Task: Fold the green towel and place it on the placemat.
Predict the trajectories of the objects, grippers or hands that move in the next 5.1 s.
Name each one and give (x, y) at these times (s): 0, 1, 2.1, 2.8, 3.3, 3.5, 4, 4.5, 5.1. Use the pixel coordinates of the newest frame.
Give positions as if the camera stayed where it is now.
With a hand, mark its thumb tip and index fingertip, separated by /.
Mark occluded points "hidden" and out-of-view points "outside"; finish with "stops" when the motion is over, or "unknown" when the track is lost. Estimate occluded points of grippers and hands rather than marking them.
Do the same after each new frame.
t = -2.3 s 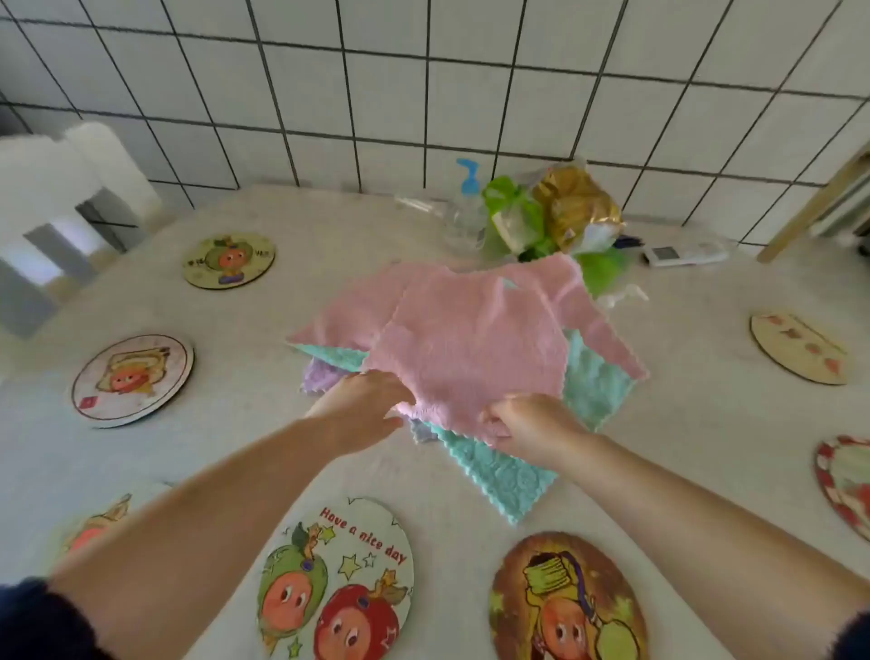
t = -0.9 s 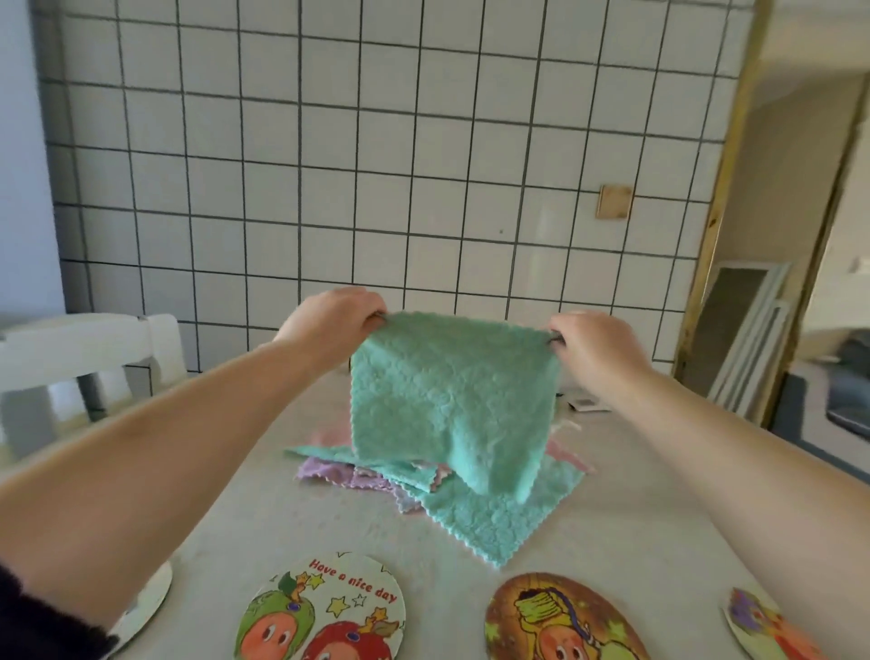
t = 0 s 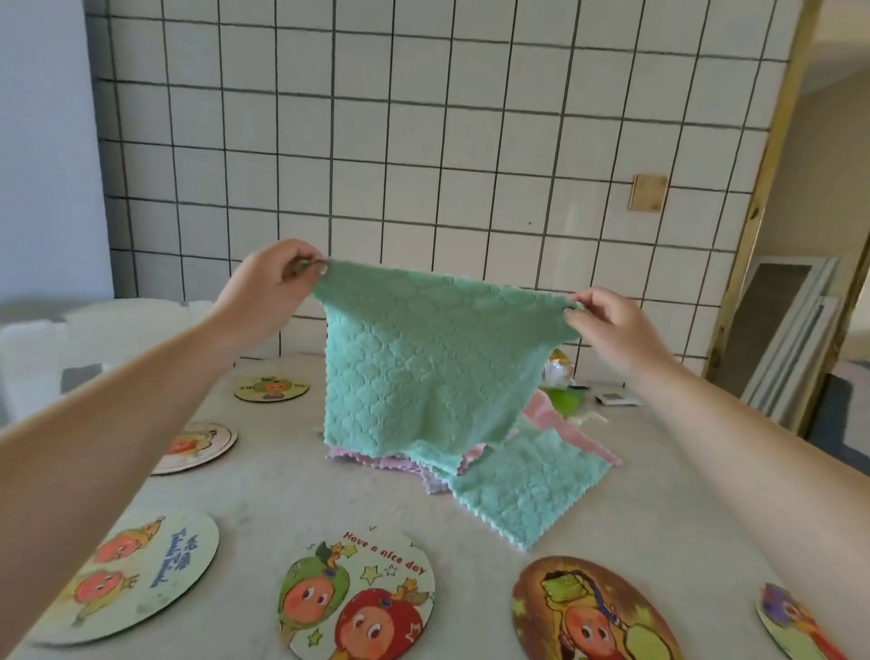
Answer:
green towel with pink back: (435, 361) (406, 580) (409, 566) (404, 562) (402, 570) (405, 570) (402, 567) (412, 564) (377, 581)
left hand: (325, 264)/(330, 268) (306, 520)/(299, 527) (327, 510)/(321, 489) (401, 545)/(400, 509) (353, 558)/(351, 514) (381, 608)/(391, 595) (382, 623)/(396, 625) (338, 553)/(348, 549) (306, 575)/(343, 542)
right hand: (563, 310)/(558, 315) (506, 532)/(503, 526) (499, 529)/(506, 517) (409, 562)/(421, 522) (446, 559)/(459, 519) (424, 517)/(419, 511) (401, 522)/(404, 512) (429, 506)/(398, 494) (426, 555)/(409, 500)

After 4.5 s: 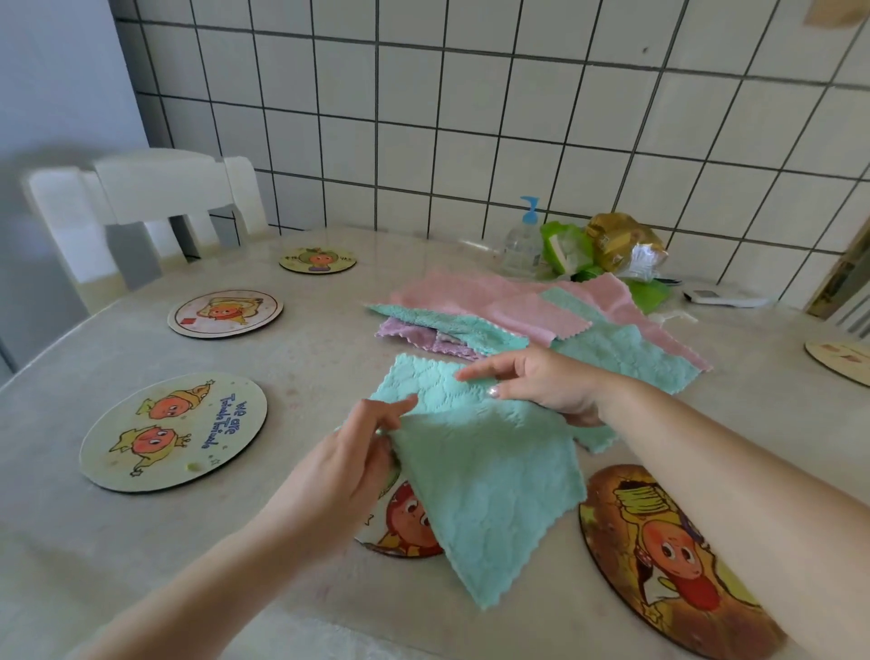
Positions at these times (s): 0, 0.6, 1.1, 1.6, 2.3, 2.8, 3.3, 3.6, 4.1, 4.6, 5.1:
green towel with pink back: (476, 463) (432, 469) (430, 475) (420, 454) (423, 420) (426, 414) (429, 418) (424, 419) (424, 418) (424, 403) (363, 304)
left hand: (390, 440)/(401, 439) (356, 452)/(394, 424) (357, 500)/(403, 487) (370, 455)/(375, 461) (389, 393)/(368, 333) (406, 402)/(385, 357) (419, 381)/(433, 350) (418, 407)/(412, 369) (385, 398)/(374, 361) (376, 398)/(391, 374) (319, 306)/(330, 282)
right hand: (492, 398)/(457, 383) (485, 447)/(468, 389) (508, 509)/(461, 492) (481, 544)/(468, 487) (467, 402)/(484, 362) (465, 402)/(458, 372) (438, 380)/(437, 346) (427, 406)/(445, 369) (476, 384)/(481, 367) (455, 395)/(457, 362) (391, 302)/(388, 276)

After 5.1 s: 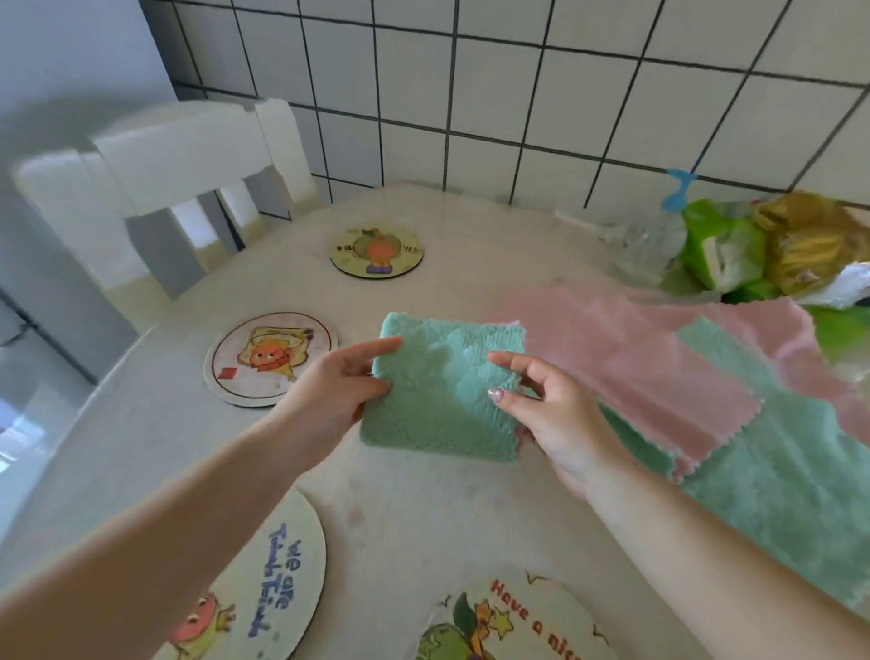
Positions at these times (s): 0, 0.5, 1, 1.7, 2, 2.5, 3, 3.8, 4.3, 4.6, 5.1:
green towel with pink back: (444, 386) (375, 258) (377, 250) stops
green towel with pink back: (625, 374) (625, 374) (625, 374) (625, 374) (625, 374) (625, 374) (582, 361) (627, 349) (655, 376) (631, 451) (651, 441)
left hand: (385, 387)/(399, 344) (331, 245)/(354, 213) (340, 233)/(360, 215) (371, 235)/(372, 221) (369, 219)/(377, 218) (462, 268)/(477, 266) (535, 394)/(527, 384) (485, 300)/(484, 292) (481, 290)/(489, 264) (475, 240)/(475, 212) (389, 347)/(413, 350)
right hand: (485, 393)/(483, 358) (413, 268)/(410, 240) (403, 253)/(406, 235) (389, 244)/(410, 231) (424, 239)/(427, 222) (555, 309)/(551, 286) (602, 420)/(603, 405) (733, 333)/(723, 324) outside outside outside

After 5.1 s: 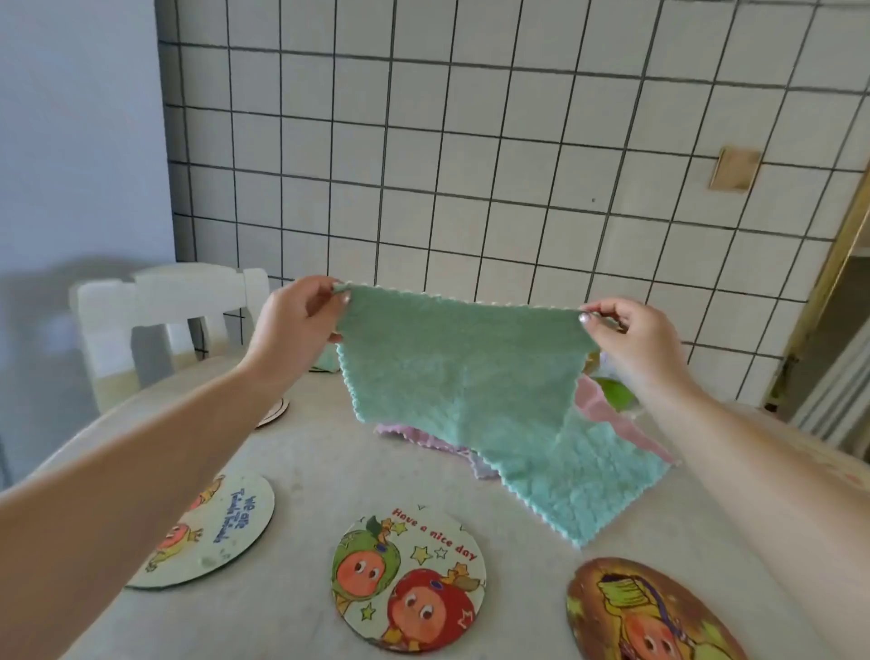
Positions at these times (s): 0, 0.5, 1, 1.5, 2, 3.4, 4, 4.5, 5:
green towel with pink back: (465, 381) (444, 543) (449, 562) (448, 549) (448, 547) (448, 549) (461, 532) (436, 538) (421, 580)
left hand: (341, 291)/(349, 293) (304, 530)/(313, 543) (327, 506)/(330, 506) (356, 470)/(347, 466) (364, 462)/(352, 429) (445, 590)/(450, 583) (430, 547)/(440, 546) (386, 531)/(399, 500) (359, 577)/(384, 543)
right hand: (582, 314)/(577, 317) (574, 547)/(570, 563) (557, 528)/(553, 529) (536, 498)/(542, 503) (542, 481)/(546, 466) (458, 491)/(451, 481) (459, 476)/(460, 466) (477, 501)/(454, 450) (499, 589)/(471, 509)

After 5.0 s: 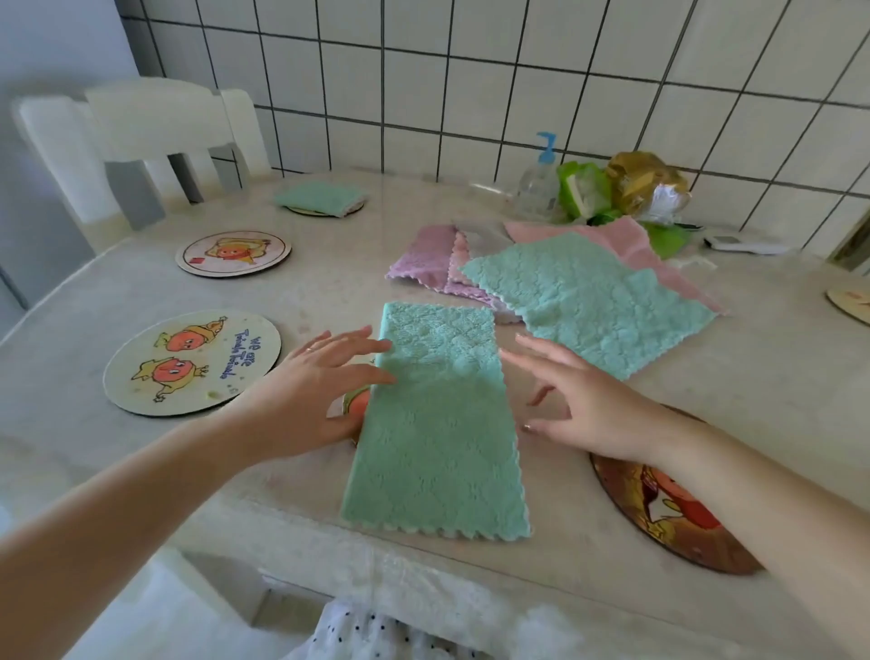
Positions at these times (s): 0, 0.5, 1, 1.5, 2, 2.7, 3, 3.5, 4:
green towel with pink back: (438, 415) (442, 421) (445, 341) (438, 329) (442, 336) (437, 336) (437, 337) (322, 268) (224, 231)
left hand: (371, 409)/(397, 380) (375, 443)/(398, 432) (396, 343)/(364, 376) (402, 309)/(390, 281) (427, 306)/(433, 297) (423, 326)/(409, 295) (397, 332)/(398, 318) (283, 271)/(306, 244) (191, 225)/(218, 212)
right hand: (518, 424)/(492, 348) (513, 459)/(489, 456) (503, 348)/(502, 374) (483, 314)/(498, 287) (459, 304)/(452, 277) (448, 327)/(472, 294) (469, 344)/(473, 310) (370, 285)/(368, 255) (261, 244)/(267, 230)

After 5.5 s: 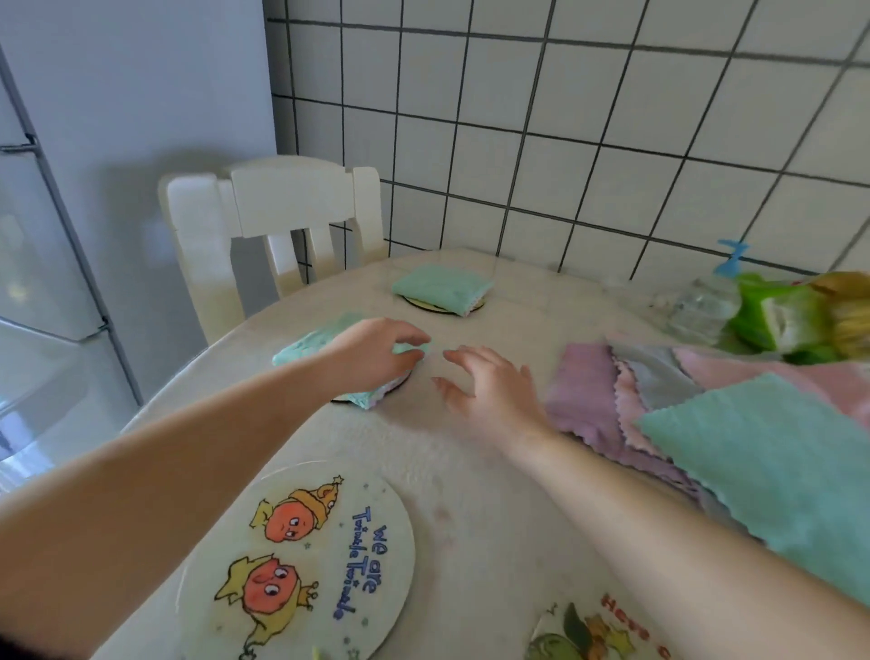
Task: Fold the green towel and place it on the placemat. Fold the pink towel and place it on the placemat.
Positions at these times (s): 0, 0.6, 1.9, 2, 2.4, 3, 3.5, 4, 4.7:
pink towel with green back: (775, 463) (768, 473) (720, 343) (708, 320) (658, 328) (615, 546) (608, 541) (601, 537) (597, 537)
left hand: (422, 351)/(430, 336) (705, 486)/(708, 459) (719, 240)/(746, 229) (730, 194)/(760, 184) (754, 191)/(732, 205) outside (622, 581)/(603, 589) (600, 513)/(582, 517) (754, 620)/(745, 586)
right hand: (432, 374)/(441, 348) (786, 562)/(786, 530) outside outside outside outside outside outside (805, 627)/(746, 557)

